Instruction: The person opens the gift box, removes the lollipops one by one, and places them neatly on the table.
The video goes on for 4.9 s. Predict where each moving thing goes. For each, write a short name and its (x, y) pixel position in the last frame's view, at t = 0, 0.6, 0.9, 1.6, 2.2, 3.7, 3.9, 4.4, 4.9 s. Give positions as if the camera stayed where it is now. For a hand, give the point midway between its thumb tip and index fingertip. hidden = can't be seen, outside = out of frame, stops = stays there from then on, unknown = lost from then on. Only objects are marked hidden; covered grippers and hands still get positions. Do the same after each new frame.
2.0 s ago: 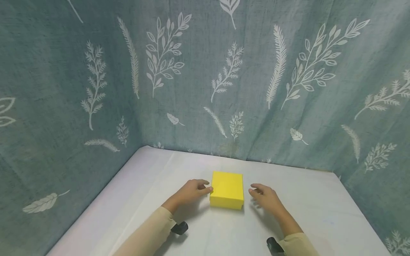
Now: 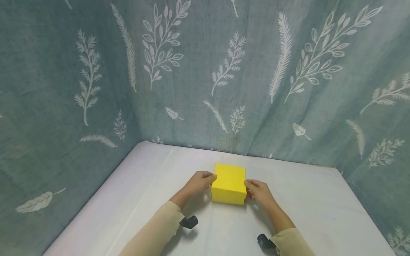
yellow gift box lid: (229, 178) (229, 179) (229, 180) (228, 176) (225, 170) (171, 187) (165, 191) (151, 193) (142, 196)
left hand: (210, 175) (209, 174) (209, 174) (209, 170) (204, 163) (152, 179) (146, 183) (131, 185) (122, 190)
right hand: (239, 181) (238, 179) (237, 183) (238, 178) (236, 169) (181, 189) (175, 192) (159, 197) (151, 200)

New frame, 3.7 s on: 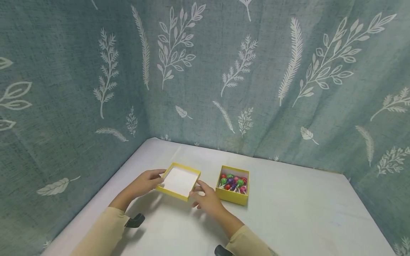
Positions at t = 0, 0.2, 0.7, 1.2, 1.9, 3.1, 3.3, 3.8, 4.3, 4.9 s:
yellow gift box lid: (179, 182) (173, 186) (159, 187) (150, 190) stops
green lollipop: (240, 183) (240, 183) (240, 183) (240, 183) (240, 183) (240, 183) (240, 183) (240, 183) (238, 181) (242, 175)
left hand: (161, 174) (155, 178) (140, 179) (131, 183) (149, 170) (216, 181) stops
right hand: (188, 185) (182, 187) (167, 191) (159, 193) (176, 192) (236, 177) (236, 177) (231, 180) (231, 181) (234, 174)

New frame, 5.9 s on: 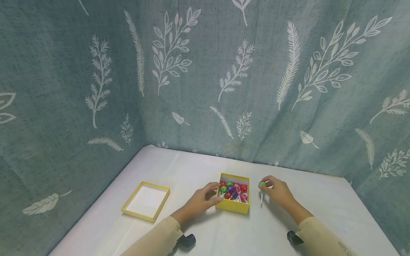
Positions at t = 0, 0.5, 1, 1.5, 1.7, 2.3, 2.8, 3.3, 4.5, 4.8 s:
right hand: (255, 183) (255, 182) (257, 184) (258, 184) (258, 184) (257, 182) (243, 179) (230, 182) (223, 188) (224, 187)

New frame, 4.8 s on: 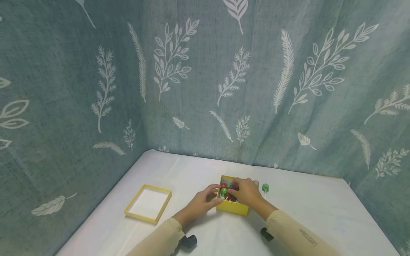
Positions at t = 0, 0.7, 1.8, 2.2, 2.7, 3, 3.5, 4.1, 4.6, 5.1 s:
purple lollipop: (233, 187) (244, 179) (275, 183) (277, 184) (275, 187) stops
right hand: (224, 188) (236, 179) (267, 181) (271, 183) (269, 186) (269, 186) (270, 185) (269, 183) (253, 185) (237, 183)

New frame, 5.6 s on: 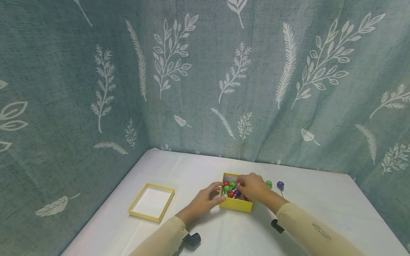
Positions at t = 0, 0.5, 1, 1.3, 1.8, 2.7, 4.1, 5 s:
purple lollipop: (238, 193) (238, 193) (237, 192) (236, 190) (236, 189) (247, 175) (285, 181) (292, 186)
right hand: (231, 184) (230, 189) (228, 195) (227, 194) (228, 190) (238, 175) (276, 180) (285, 185)

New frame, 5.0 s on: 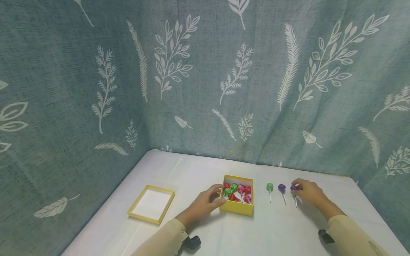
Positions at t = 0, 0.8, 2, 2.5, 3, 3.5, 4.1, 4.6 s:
right hand: (286, 187) (286, 188) (276, 185) (252, 187) (234, 188) (228, 193) (225, 197) (226, 199)

